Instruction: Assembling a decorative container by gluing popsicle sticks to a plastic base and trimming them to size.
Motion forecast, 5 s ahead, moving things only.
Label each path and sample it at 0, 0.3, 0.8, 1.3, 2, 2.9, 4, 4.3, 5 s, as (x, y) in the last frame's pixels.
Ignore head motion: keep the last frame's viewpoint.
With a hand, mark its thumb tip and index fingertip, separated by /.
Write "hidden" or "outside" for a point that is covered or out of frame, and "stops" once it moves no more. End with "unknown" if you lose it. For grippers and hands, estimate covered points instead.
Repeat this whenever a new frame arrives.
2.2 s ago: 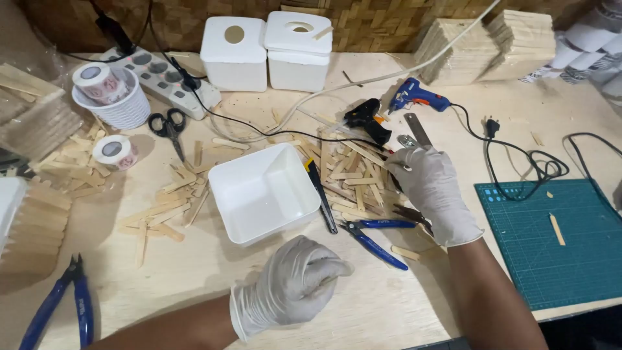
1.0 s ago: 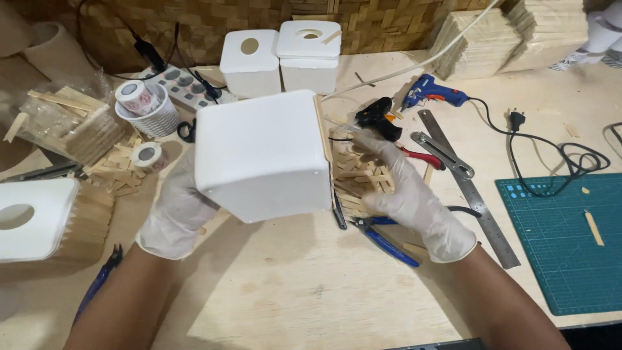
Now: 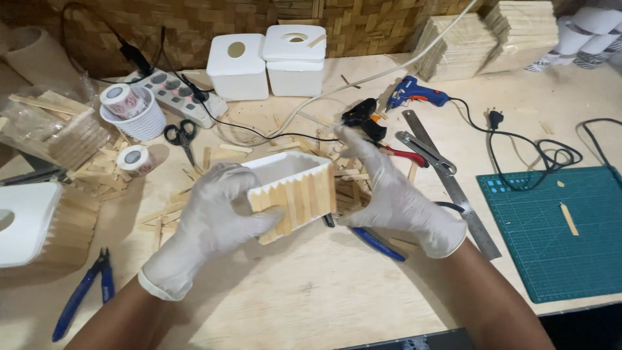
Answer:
white plastic container partly clad in popsicle sticks: (287, 192) (256, 192) (251, 213) (245, 194) (245, 194) (245, 194) (246, 190) (228, 181) (237, 195)
blue-handled flush cutters: (372, 240) (372, 240) (372, 240) (372, 240) (350, 191) (365, 196) (360, 207) stops
wooden popsicle stick: hidden hidden hidden hidden hidden hidden hidden (355, 235) (303, 229)
left hand: (275, 218)/(260, 202) (255, 220)/(244, 216) (278, 253)/(258, 263) (163, 186)/(169, 172) (194, 179)/(181, 161) (341, 283)/(352, 272) (262, 233)/(256, 228) (260, 213)/(232, 231) (267, 230)/(254, 210)
right hand: (330, 224)/(336, 130) (382, 164)/(389, 128) (368, 212)/(374, 204) (377, 243)/(377, 203) (371, 205)/(366, 173) (365, 202)/(367, 183) (373, 228)/(386, 238) (371, 233)/(376, 238) (320, 220)/(321, 215)

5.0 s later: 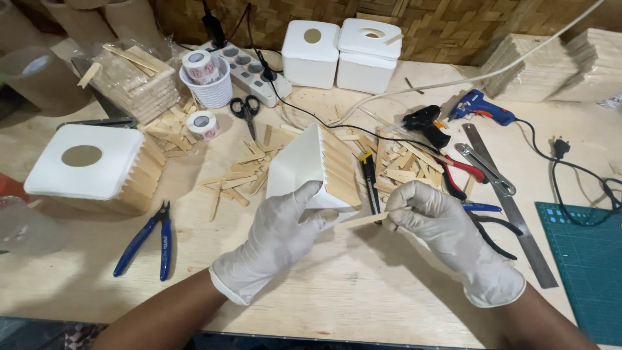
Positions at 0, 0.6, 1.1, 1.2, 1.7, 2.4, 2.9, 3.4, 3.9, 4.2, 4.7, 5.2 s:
white plastic container partly clad in popsicle sticks: (311, 175) (327, 179) (334, 180) (335, 182) (335, 186) (336, 188) (335, 186) (321, 183) (317, 178) (313, 177) (330, 177) (338, 177)
blue-handled flush cutters: (476, 208) (476, 208) (476, 208) (476, 208) (476, 208) (476, 208) (476, 208) (476, 208) (452, 199) (415, 201) (415, 170) (429, 171)
wooden popsicle stick: (367, 220) (372, 210) (361, 219) (361, 220) (360, 224) (361, 226) (361, 218) (353, 198) (348, 195) (339, 192) (357, 204) (356, 211)
left hand: (333, 214)/(324, 193) (335, 215)/(338, 203) (340, 224)/(345, 209) (340, 226)/(343, 212) (338, 226)/(340, 220) (339, 231)/(345, 212) (331, 224)/(339, 208) (321, 214)/(322, 189) (320, 209)/(324, 190) (314, 203)/(317, 178) (326, 213)/(334, 194) (335, 219)/(343, 195)
right hand: (388, 214)/(388, 209) (397, 214)/(398, 211) (384, 222)/(387, 219) (383, 223)/(387, 220) (379, 226)/(383, 221) (380, 226)/(382, 225) (407, 210)/(398, 195) (446, 232)/(465, 187) (453, 217)/(470, 184) (430, 226)/(412, 205) (385, 204)/(386, 188) (385, 205)/(383, 209)

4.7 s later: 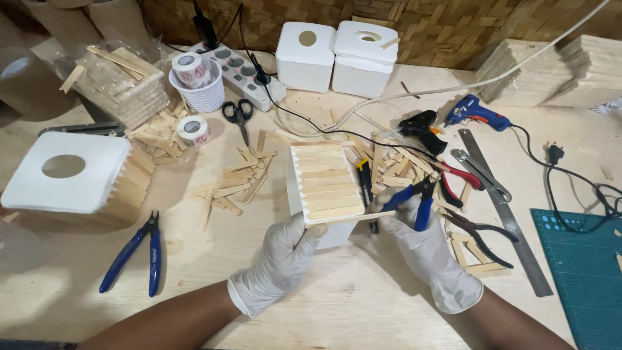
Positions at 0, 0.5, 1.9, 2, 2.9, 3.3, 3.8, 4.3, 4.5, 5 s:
white plastic container partly clad in popsicle sticks: (325, 191) (330, 191) (307, 182) (308, 183) (312, 191) stops
blue-handled flush cutters: (415, 198) (427, 204) (372, 234) (365, 233) (360, 229) (360, 229) (359, 232) stops
wooden popsicle stick: (352, 218) (351, 225) (341, 199) (340, 201) (343, 212) stops
left hand: (320, 228)/(328, 207) (330, 234)/(337, 208) (313, 214)/(317, 190) (313, 215)/(317, 193) (318, 224)/(321, 202) stops
right hand: (381, 217)/(382, 200) (381, 219)/(379, 223) (381, 255)/(350, 246) (373, 256)/(350, 244) (365, 247)/(352, 243) (365, 246)/(350, 237) (364, 247)/(354, 237) stops

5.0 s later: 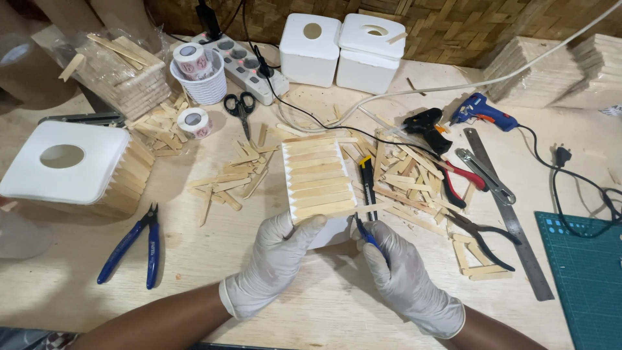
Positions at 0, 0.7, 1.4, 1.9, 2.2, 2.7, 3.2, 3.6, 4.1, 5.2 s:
white plastic container partly clad in popsicle sticks: (319, 189) (319, 190) (314, 193) (267, 172) (293, 179) (304, 176) (299, 174) stops
blue-handled flush cutters: (366, 234) (370, 239) (373, 234) (441, 199) (436, 199) (427, 207) (415, 232) (408, 229) (403, 232) (390, 236)
wooden popsicle stick: (350, 210) (352, 211) (349, 208) (437, 171) (424, 170) (397, 177) (393, 215) (381, 213) (377, 215) (373, 206)
left hand: (323, 223)/(328, 201) (324, 223)/(331, 201) (324, 230)/(325, 205) (314, 225)/(307, 229) (305, 237)/(314, 241) (341, 228)/(331, 165) (373, 239)/(370, 249) (368, 230)/(374, 248) (363, 225)/(371, 244) (366, 229)/(367, 244)
right hand: (367, 245)/(360, 235) (367, 246)/(363, 242) (371, 239)/(363, 232) (446, 207)/(414, 207) (440, 210)/(415, 207) (422, 213)/(418, 199) (416, 241)/(408, 216) (406, 244)/(411, 213) (407, 241)/(403, 222) (397, 248)/(382, 226)

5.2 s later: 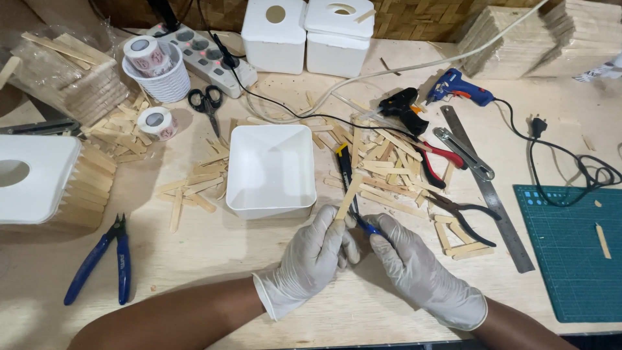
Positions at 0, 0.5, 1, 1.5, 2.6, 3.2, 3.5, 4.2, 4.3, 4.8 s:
left hand: (343, 222)/(345, 237) (342, 220)/(347, 235) (344, 223)/(352, 221) (345, 222)/(351, 232) (343, 223)/(354, 230) (343, 220)/(354, 232) (342, 220)/(353, 234) (346, 221)/(356, 231) (346, 223)/(357, 232) (342, 218)/(351, 230)
right hand: (375, 239)/(360, 217) (373, 239)/(357, 215) (373, 240)/(357, 215) (371, 239)/(361, 218) (374, 239)/(363, 221) (373, 237)/(362, 210) (373, 237)/(361, 208) (371, 234)/(369, 230) (372, 235)/(368, 230) (368, 234)/(364, 215)

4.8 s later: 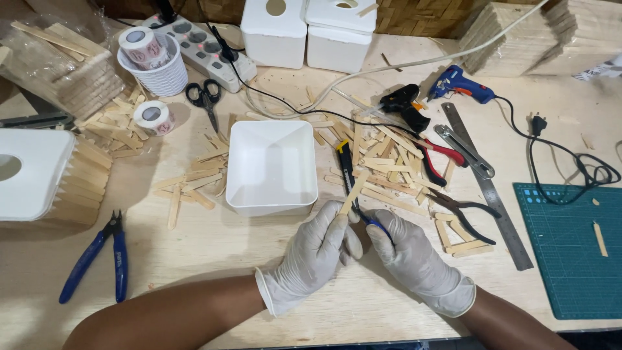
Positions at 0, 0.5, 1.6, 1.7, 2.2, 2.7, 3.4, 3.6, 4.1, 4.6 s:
left hand: (345, 215)/(354, 227) (339, 215)/(345, 226) (344, 218)/(352, 225) (344, 219)/(353, 224) (344, 219)/(353, 225) (346, 224)/(355, 226) (339, 213)/(342, 225) (333, 208)/(337, 229) (343, 211)/(354, 211) (342, 214)/(348, 221)
right hand: (369, 231)/(365, 212) (371, 235)/(375, 219) (370, 235)/(361, 215) (370, 235)/(362, 215) (370, 236)/(361, 216) (369, 232)/(367, 224) (370, 239)/(382, 217) (370, 236)/(380, 209) (393, 230)/(367, 232) (387, 231)/(377, 232)

